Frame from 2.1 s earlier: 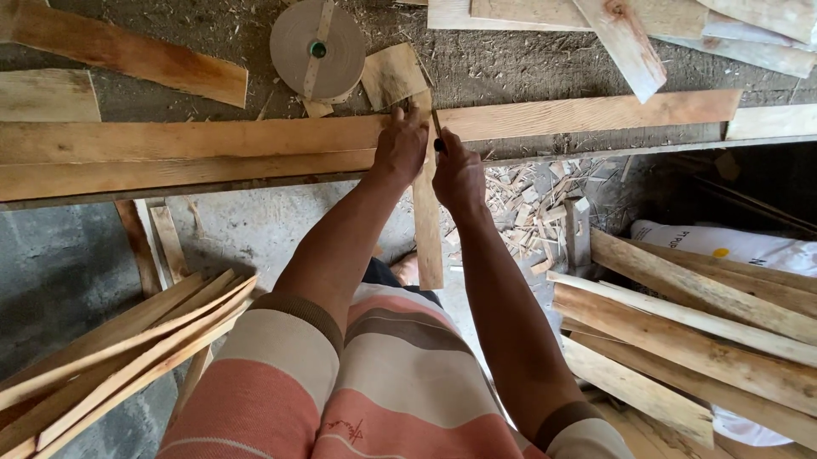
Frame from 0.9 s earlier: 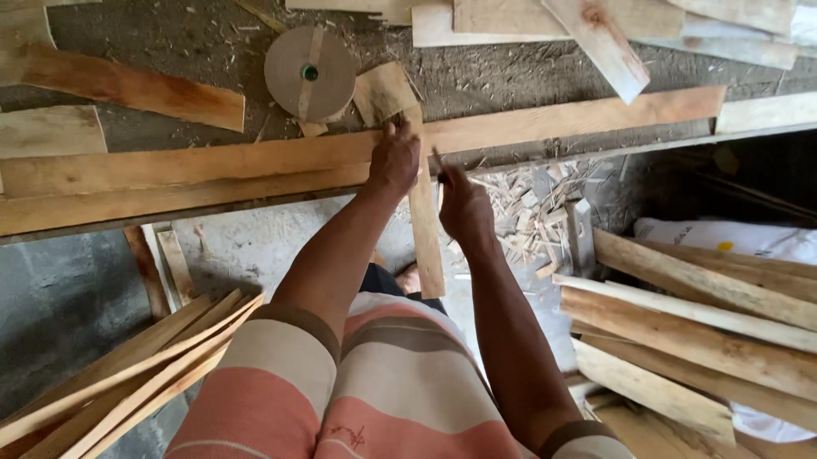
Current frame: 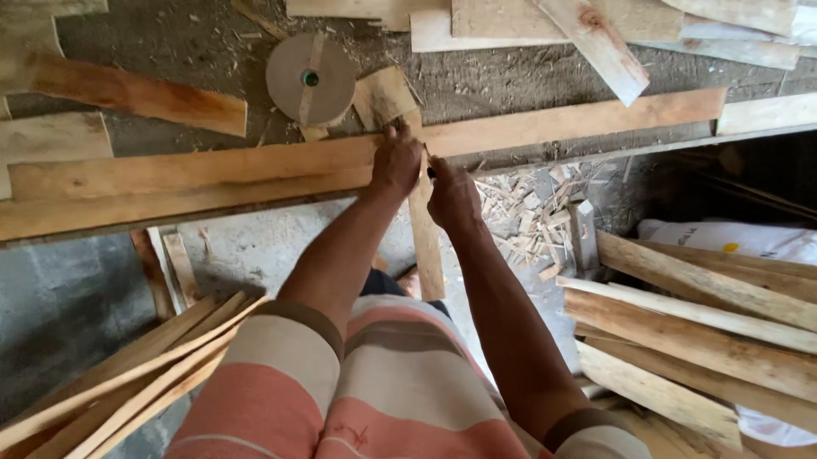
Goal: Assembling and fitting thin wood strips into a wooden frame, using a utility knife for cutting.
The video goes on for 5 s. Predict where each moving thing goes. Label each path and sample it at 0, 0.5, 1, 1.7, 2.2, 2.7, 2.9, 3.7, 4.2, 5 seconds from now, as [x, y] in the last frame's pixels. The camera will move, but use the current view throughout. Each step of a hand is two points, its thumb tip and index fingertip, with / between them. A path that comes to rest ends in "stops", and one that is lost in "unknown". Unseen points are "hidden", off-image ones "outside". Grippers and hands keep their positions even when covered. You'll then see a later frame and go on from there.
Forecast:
red utility knife: [429, 166] [433, 187] [450, 224] [616, 86] [500, 91] [523, 74] stops
narrow pale wood strip: [423, 213] [420, 213] [439, 205] [677, 13] outside stops
long orange-brown wood strip: [211, 166] [210, 166] [216, 166] [237, 161] [255, 159] [283, 157] [299, 169] [235, 165] [221, 66] [264, 37]
light grained wood strip with reddish end: [574, 121] [574, 121] [574, 121] [574, 121] [574, 121] [587, 128] [588, 130] [624, 132] [623, 127] [592, 131]
left hand: [414, 153]/[415, 148] [412, 170]/[413, 141] [427, 170]/[419, 128] [426, 158]/[422, 136] [429, 161]/[419, 121] [434, 168]/[429, 123] [442, 174]/[436, 131] [450, 186]/[423, 162] [417, 186]/[404, 165] [415, 147]/[423, 103]
right hand: [444, 178]/[430, 158] [441, 205]/[436, 183] [444, 243]/[452, 230] [596, 79]/[591, 92] [513, 95]/[506, 75] [495, 115]/[493, 117] [497, 119]/[514, 139] [482, 134]/[509, 156] [485, 129]/[508, 150] [472, 132]/[484, 134]

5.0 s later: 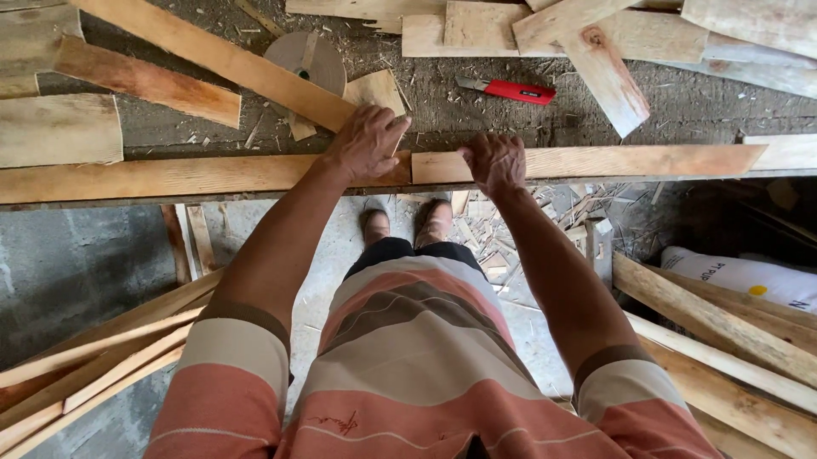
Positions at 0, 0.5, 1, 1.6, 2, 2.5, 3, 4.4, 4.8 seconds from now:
long orange-brown wood strip: [223, 59] [222, 63] [288, 70] stops
light grained wood strip with reddish end: [590, 162] [584, 167] [594, 162] [574, 163] [576, 162] [591, 160] [596, 167] [603, 174] [607, 167]
left hand: [394, 163]/[406, 119] [401, 159]/[395, 117] [421, 197]/[423, 170] [424, 194]/[426, 168] [426, 196]/[426, 171] [430, 210]/[426, 184] [430, 209]/[428, 180] [415, 178]/[417, 174] [419, 172]/[417, 169]
right hand: [461, 150]/[475, 153] [457, 155]/[477, 151] [497, 155]/[510, 144] [718, 165]/[727, 122] [707, 178]/[725, 125] [607, 168]/[600, 167] [508, 172]/[499, 150] [537, 174]/[534, 178] [535, 174]/[531, 169]

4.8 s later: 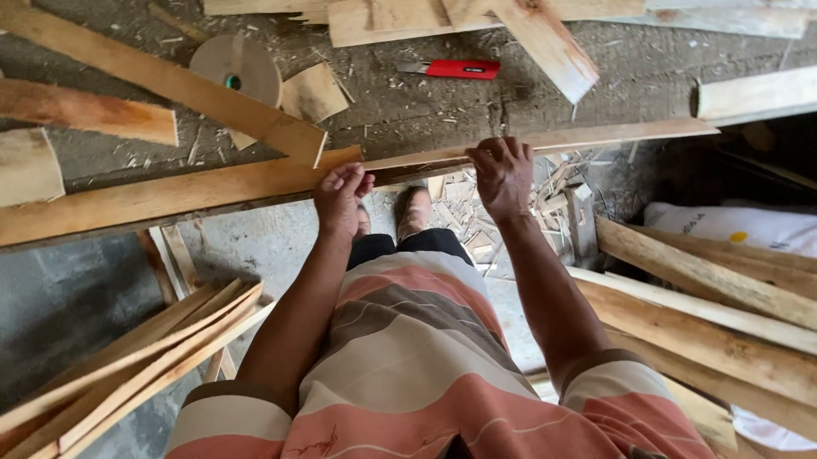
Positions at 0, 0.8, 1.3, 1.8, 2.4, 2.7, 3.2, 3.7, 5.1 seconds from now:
light grained wood strip with reddish end: [543, 140] [535, 130] [533, 135] [541, 137] [537, 136] [538, 136] [539, 142] [535, 146] [524, 164]
left hand: [359, 169]/[358, 166] [359, 183]/[357, 171] [361, 184]/[358, 171] [367, 178]/[363, 168] [368, 175]/[362, 176] [370, 176]/[362, 176] [380, 182]/[357, 151] [379, 188]/[359, 155] [377, 198]/[363, 163]
right hand: [473, 157]/[468, 152] [472, 163]/[468, 124] [474, 167]/[469, 130] [476, 169]/[476, 129] [478, 161]/[475, 131] [479, 157]/[474, 130] [509, 169]/[519, 148] [655, 115]/[700, 104] [671, 124]/[687, 120]

